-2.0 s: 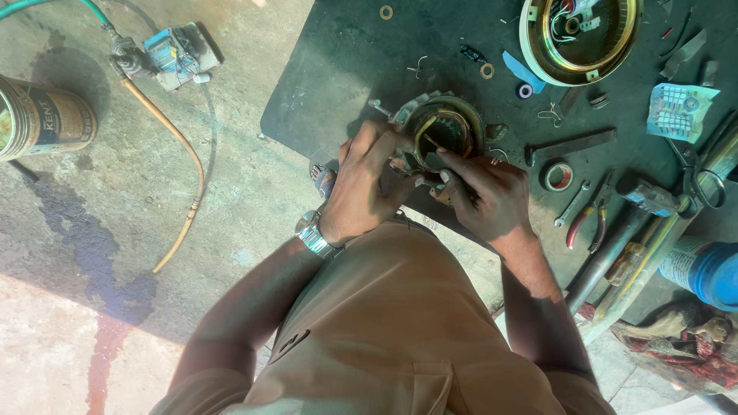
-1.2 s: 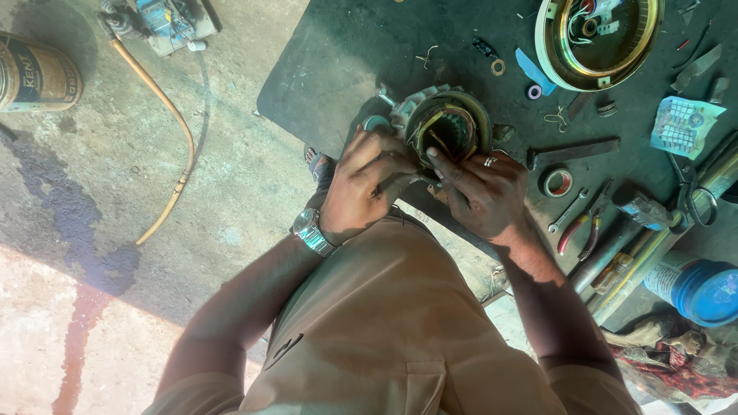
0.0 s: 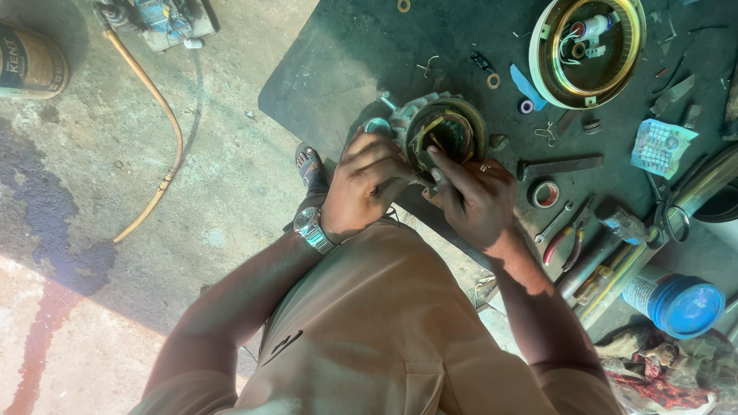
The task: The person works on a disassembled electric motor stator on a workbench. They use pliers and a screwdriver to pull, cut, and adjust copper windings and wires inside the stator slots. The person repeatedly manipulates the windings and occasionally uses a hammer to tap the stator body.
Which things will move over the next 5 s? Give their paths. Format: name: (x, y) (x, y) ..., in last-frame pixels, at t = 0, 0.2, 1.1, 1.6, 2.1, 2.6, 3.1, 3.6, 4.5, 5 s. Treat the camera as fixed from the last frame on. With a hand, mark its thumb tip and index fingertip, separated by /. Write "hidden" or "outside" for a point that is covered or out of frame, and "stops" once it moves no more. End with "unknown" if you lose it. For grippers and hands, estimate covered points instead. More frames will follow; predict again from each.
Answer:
flat grey metal blade: (436, 168) (454, 169) (436, 180) (452, 184) (445, 177) (445, 176) (447, 180) (446, 182) (462, 177) (477, 190)
left hand: (409, 185)/(412, 172) (408, 184)/(421, 162) (407, 179)/(415, 149) (404, 186)/(418, 163) (398, 181)/(423, 165) (405, 188)/(421, 169) (407, 186)/(419, 167) (410, 188)/(424, 166) (406, 185)/(420, 164) (418, 166)/(434, 86)
right hand: (438, 173)/(431, 148) (457, 173)/(453, 148) (430, 189)/(430, 166) (456, 194)/(447, 173) (447, 185)/(454, 168) (448, 184)/(455, 168) (451, 187)/(455, 169) (451, 185)/(451, 169) (466, 193)/(470, 165) (484, 189)/(483, 184)

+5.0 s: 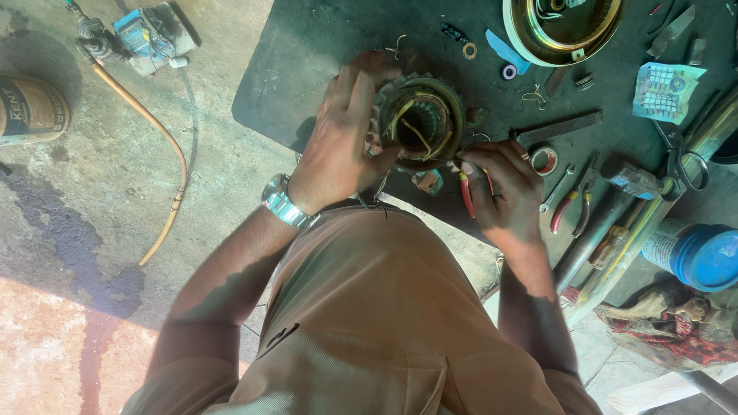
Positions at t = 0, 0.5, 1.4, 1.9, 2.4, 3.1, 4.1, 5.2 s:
flat grey metal blade: (461, 165) (460, 156) (429, 148) (431, 146) (426, 147) (423, 146) (432, 153) (423, 150)
left hand: (396, 149)/(395, 63) (405, 149)/(412, 67) (397, 132)/(408, 69) (397, 132)/(409, 67) (393, 121)/(407, 66) (397, 123)/(410, 68) (400, 149)/(411, 61) (400, 130)/(416, 67)
right hand: (469, 163)/(466, 157) (443, 149)/(442, 140) (438, 156)/(431, 136) (440, 153)/(434, 135) (433, 157)/(425, 137) (429, 156)/(421, 136) (455, 162)/(438, 143) (430, 161)/(422, 136)

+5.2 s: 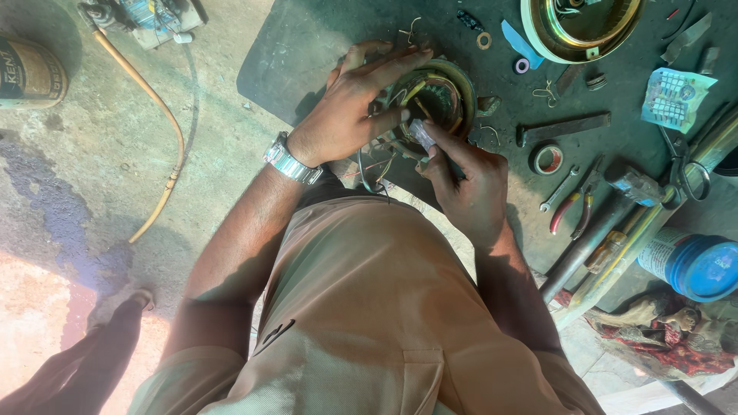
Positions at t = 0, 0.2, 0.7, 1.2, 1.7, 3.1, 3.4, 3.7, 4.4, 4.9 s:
flat grey metal blade: (427, 138) (426, 139) (428, 136) (415, 131) (406, 132) (426, 136) (514, 131) (544, 169) hidden hidden
red and yellow handled pliers: (461, 184) (461, 184) (461, 184) (461, 184) (461, 184) (461, 184) (461, 184) (461, 184) (535, 176) (545, 193)
looped piece of pale binding string: hidden hidden (398, 99) (390, 115) (390, 115) (329, 60) (337, 56) stops
left hand: (405, 118)/(425, 54) (402, 101)/(424, 52) (386, 121)/(388, 100) (379, 125)/(369, 125) (377, 120)/(380, 117) (336, 106)/(333, 74) (391, 144)/(403, 135) (392, 134)/(401, 132) (392, 128)/(410, 108) (390, 137)/(401, 132)
right hand: (434, 150)/(427, 124) (432, 153)/(426, 126) (432, 146)/(432, 120) (417, 136)/(413, 112) (411, 136)/(403, 115) (432, 146)/(433, 124) (515, 148)/(524, 123) (544, 183)/(556, 162) (474, 183)/(492, 162) (512, 201)/(495, 177)

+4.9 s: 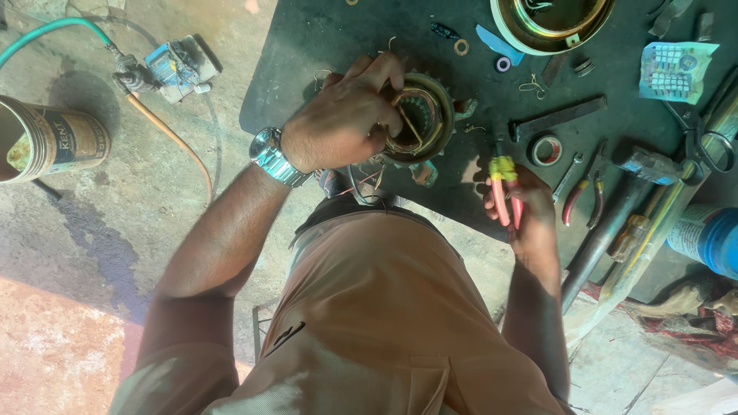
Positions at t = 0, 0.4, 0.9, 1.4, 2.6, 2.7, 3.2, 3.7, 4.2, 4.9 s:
red and yellow handled pliers: (502, 171) (496, 180) (489, 175) (470, 156) (483, 170) (486, 170) (482, 178) (469, 150) (467, 157) (471, 192)
left hand: (381, 144)/(391, 138) (394, 153)/(391, 155) (406, 161)/(406, 149) (389, 141)/(398, 128) (408, 171)/(408, 159) (400, 165)/(403, 163) (394, 165)/(399, 143) (395, 144)/(401, 135) (398, 142)/(398, 135) (421, 157)/(425, 141)
right hand: (517, 189)/(498, 167) (491, 193)/(480, 173) (498, 195)/(489, 147) (495, 160)/(467, 133) (477, 185)/(469, 189) (480, 180)/(471, 187) (474, 191)/(481, 164) (494, 154)/(469, 121) (489, 172)/(469, 145) (445, 216)/(448, 196)

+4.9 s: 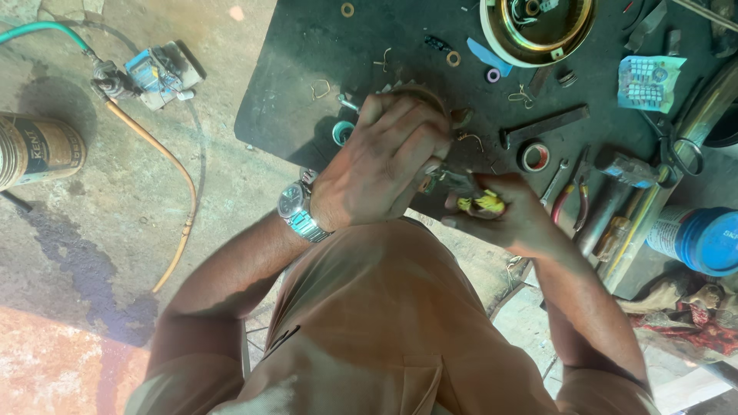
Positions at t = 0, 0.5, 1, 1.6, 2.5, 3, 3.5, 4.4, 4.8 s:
red and yellow handled pliers: (475, 198) (493, 162) (451, 139) (439, 145) (474, 173) (460, 143) (459, 144) (467, 141) (469, 166)
short piece of pale binding string: (436, 173) (337, 108) (336, 99) (355, 131) (324, 149) stops
left hand: (433, 165)/(438, 150) (338, 94)/(331, 89) (348, 109)/(343, 103) (370, 134)/(371, 112) (385, 182)/(393, 179) (391, 176)/(395, 168) (393, 173)/(394, 169) (389, 177)/(391, 169) (389, 176)/(388, 170)
right hand: (449, 222)/(452, 202) (499, 180)/(489, 137) (475, 146)/(453, 118) (490, 163)/(453, 130) (488, 199)/(480, 179) (493, 152)/(468, 122) (503, 149)/(478, 119) (492, 157)/(491, 131) (460, 195)/(470, 188)

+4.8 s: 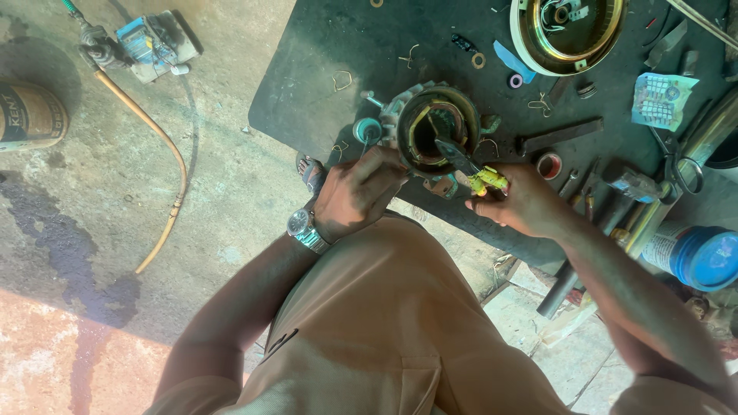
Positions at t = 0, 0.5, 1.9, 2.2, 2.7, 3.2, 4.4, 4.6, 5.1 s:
red and yellow handled pliers: (477, 174) (491, 168) (460, 142) (463, 133) (462, 137) (462, 136) (444, 155) stops
left hand: (402, 181)/(402, 174) (411, 155)/(415, 152) (395, 149)/(400, 147) (391, 142)/(381, 142) (396, 150)/(393, 143) (388, 133)/(399, 124) (389, 142)/(418, 122) (389, 142)/(414, 124) (396, 134)/(409, 123)
right hand: (467, 203)/(476, 195) (487, 185)/(484, 174) (505, 142)/(495, 124) (506, 122)/(487, 105) (507, 135)/(492, 115) (505, 148)/(496, 137) (483, 188)/(486, 181) (484, 180)/(486, 179) (486, 181)/(487, 184)

